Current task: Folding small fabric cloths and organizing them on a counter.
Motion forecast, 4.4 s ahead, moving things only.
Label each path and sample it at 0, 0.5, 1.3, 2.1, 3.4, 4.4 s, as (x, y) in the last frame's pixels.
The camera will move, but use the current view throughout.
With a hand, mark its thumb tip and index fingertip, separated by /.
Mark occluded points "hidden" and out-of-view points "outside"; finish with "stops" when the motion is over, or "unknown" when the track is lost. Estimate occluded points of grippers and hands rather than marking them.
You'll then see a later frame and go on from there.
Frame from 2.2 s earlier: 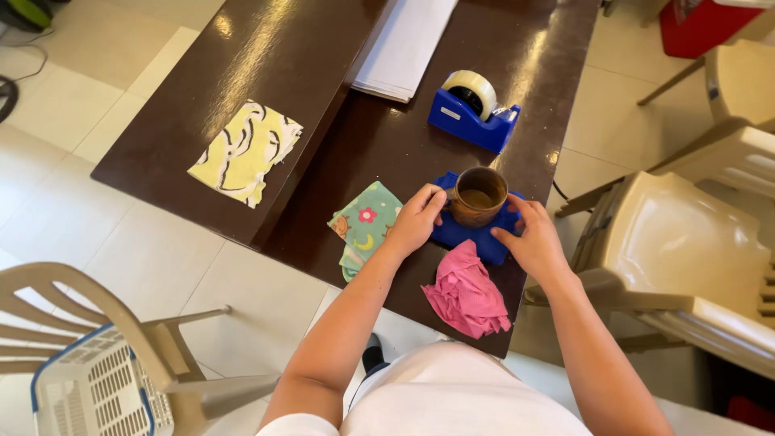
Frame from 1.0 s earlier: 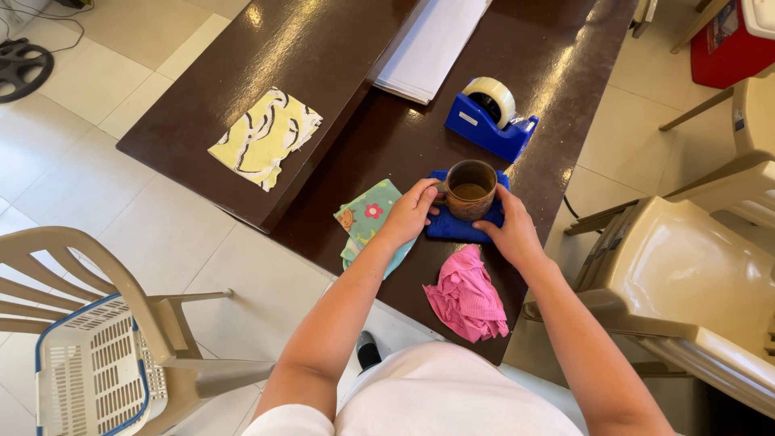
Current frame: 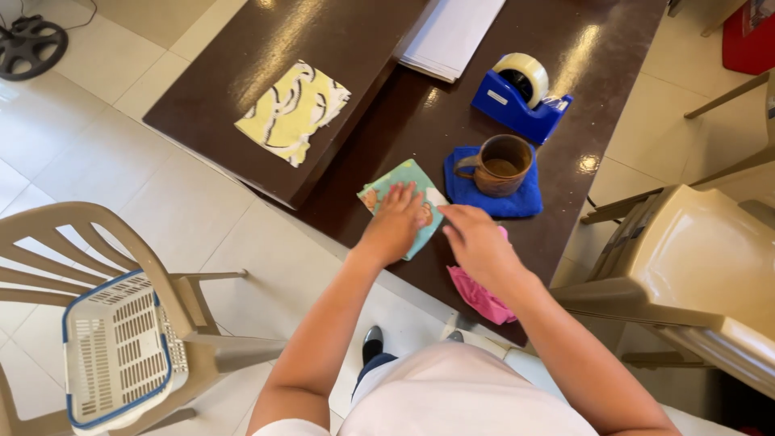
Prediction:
green patterned cloth: (403, 206) (373, 195) (365, 202) (393, 128) (386, 129) (356, 175)
left hand: (418, 222)/(418, 195) (382, 219)/(391, 193) (374, 240)/(376, 215) (387, 158)/(391, 138) (377, 161)/(392, 140) (354, 205)/(352, 181)
right hand: (444, 231)/(435, 209) (383, 228)/(385, 190) (380, 231)/(372, 204) (391, 157)/(395, 132) (388, 164)/(393, 141) (357, 204)/(365, 179)

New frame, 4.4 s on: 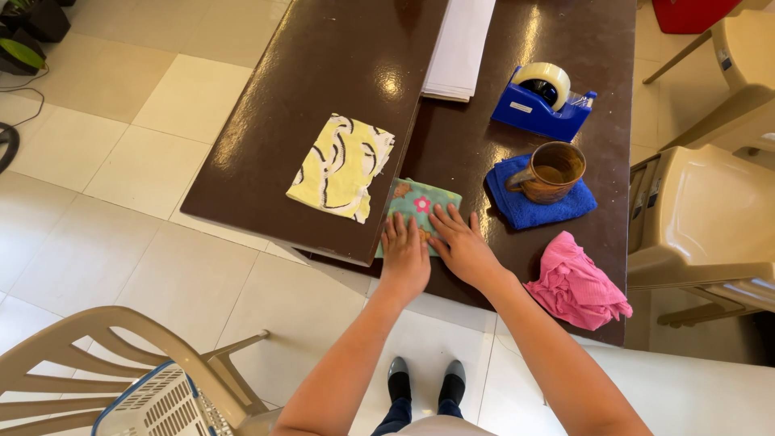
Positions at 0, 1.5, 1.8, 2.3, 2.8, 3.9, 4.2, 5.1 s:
green patterned cloth: (421, 213) (446, 153) (445, 123) (471, 123) (456, 190) (488, 261) (513, 274) (526, 292)
pink cloth: (576, 285) (576, 285) (576, 285) (576, 285) (576, 285) (578, 276) (587, 258) (599, 263)
left hand: (425, 244)/(412, 219) (444, 170)/(432, 144) (436, 137)/(430, 114) (466, 135)/(484, 116) (456, 213)/(466, 184) (517, 299)/(520, 273) (563, 298)/(548, 275) (522, 248)/(531, 242)
right hand: (431, 242)/(430, 215) (453, 174)/(452, 150) (449, 148)/(447, 122) (465, 168)/(473, 141) (464, 235)/(463, 211) (560, 301)/(564, 271) (580, 278)/(575, 251) (514, 244)/(513, 231)

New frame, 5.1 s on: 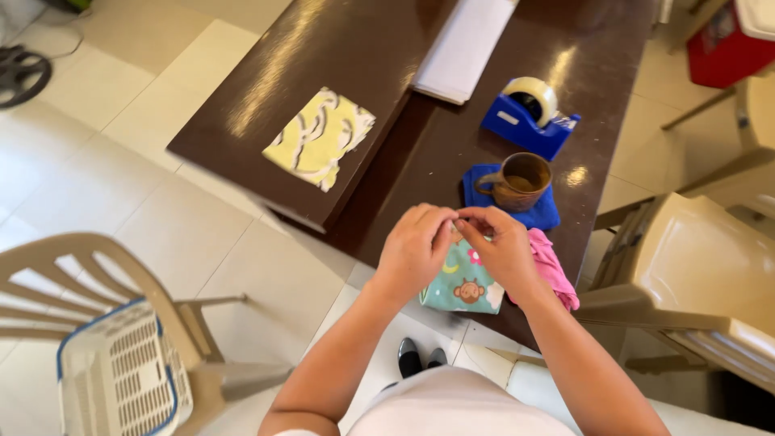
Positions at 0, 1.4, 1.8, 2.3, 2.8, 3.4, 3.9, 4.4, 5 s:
brown ceramic mug: (522, 180) (498, 167) (451, 160) (433, 152) (427, 146) (414, 146) (402, 150) (394, 144) (391, 141)
blue cloth: (509, 200) (485, 188) (444, 183) (427, 175) (422, 167) (415, 166) (403, 169) (396, 165) (393, 161)
left hand: (448, 222)/(458, 218) (488, 224)/(492, 202) (465, 218)/(458, 198) (453, 201)/(443, 189) (435, 196)/(427, 184) (418, 198)/(411, 183) (424, 201)/(413, 185) (427, 199)/(416, 184) (419, 197)/(410, 180)
right hand: (457, 228)/(458, 215) (535, 191)/(524, 176) (491, 182)/(479, 155) (471, 169)/(457, 143) (463, 176)/(452, 148) (462, 176)/(446, 162) (454, 184)/(433, 171) (452, 171)/(429, 157) (452, 159)/(433, 145)

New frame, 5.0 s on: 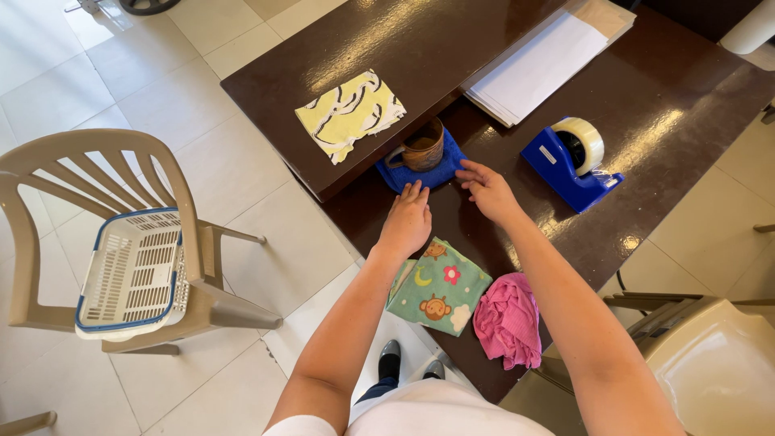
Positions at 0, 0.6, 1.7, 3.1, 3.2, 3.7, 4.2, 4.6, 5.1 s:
green patterned cloth: (438, 286) (438, 286) (438, 286) (447, 216) (456, 202) (429, 238) (435, 197) (477, 207) (467, 210)
left hand: (425, 208)/(426, 189) (425, 201)/(423, 182) (417, 192)/(415, 175) (451, 224)/(456, 200) (462, 211)/(467, 188) (435, 250)/(457, 237) (439, 225)/(446, 188) (465, 227)/(502, 203) (463, 229)/(481, 205)
right hand: (475, 185)/(462, 164) (465, 183)/(452, 159) (447, 179)/(438, 152) (463, 247)/(460, 217) (472, 231)/(468, 204) (445, 273)/(444, 266) (452, 239)/(441, 215) (480, 240)/(478, 232) (479, 249)/(472, 227)

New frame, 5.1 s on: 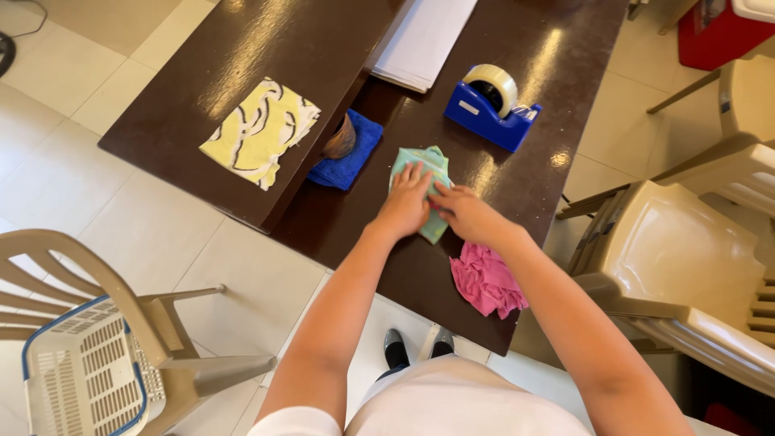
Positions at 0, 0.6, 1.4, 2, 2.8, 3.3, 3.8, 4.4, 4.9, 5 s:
green patterned cloth: (421, 185) (454, 194) (457, 277) (506, 222) (498, 213) stops
pink cloth: (488, 281) (488, 281) (518, 233) (556, 205) (519, 216) (517, 221) (520, 216) (499, 208) stops
yellow patterned cloth: (260, 132) (260, 132) (260, 132) (260, 132) (260, 132) (260, 132) (260, 132) (260, 132) (240, 115) (251, 121)
left hand: (421, 203)/(429, 173) (444, 202)/(466, 180) (450, 291)/(459, 257) (514, 242)/(509, 224) (511, 187)/(513, 196) (524, 179)/(536, 173) (524, 247)/(529, 223) (421, 190)/(424, 184) (279, 154)/(254, 115) (283, 169)/(264, 121)
right hand: (444, 216)/(430, 199) (495, 227)/(484, 217) (528, 240)/(527, 201) (575, 216)/(591, 178) (561, 225)/(566, 184) (546, 208)/(550, 192) (549, 226)/(578, 192) (474, 211)/(465, 187) (274, 115)/(271, 97) (281, 117)/(283, 107)

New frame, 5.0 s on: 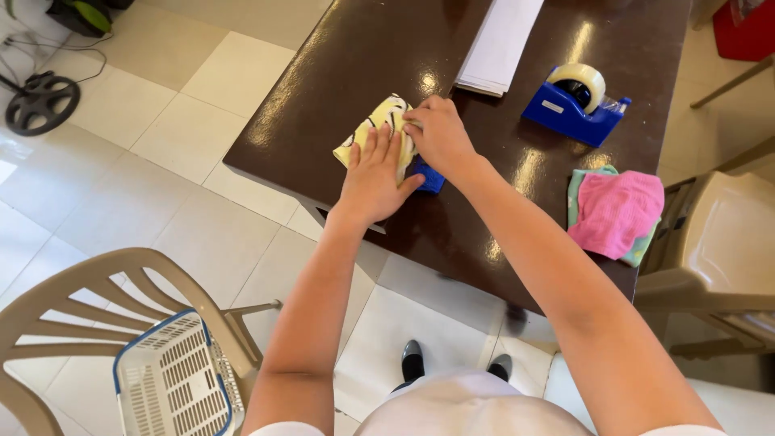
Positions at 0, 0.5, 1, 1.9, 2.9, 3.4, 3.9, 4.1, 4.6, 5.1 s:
yellow patterned cloth: (378, 136) (476, 260) (486, 240) (503, 144) (485, 230) (430, 196) (381, 183) (381, 187) (381, 196) (390, 172)
left hand: (422, 179)/(395, 135) (448, 263)/(476, 252) (487, 259)/(492, 237) (506, 162)/(507, 138) (469, 227)/(461, 224) (418, 225)/(411, 221) (391, 208)/(380, 195) (388, 210)/(380, 194) (387, 211)/(373, 193) (391, 188)/(379, 167)
right hand: (406, 130)/(406, 121) (495, 248)/(497, 237) (511, 259)/(496, 237) (513, 163)/(513, 143) (495, 218)/(495, 214) (450, 193)/(442, 186) (398, 169)/(397, 160) (394, 194)/(384, 174) (392, 203)/(376, 195) (399, 183)/(384, 166)

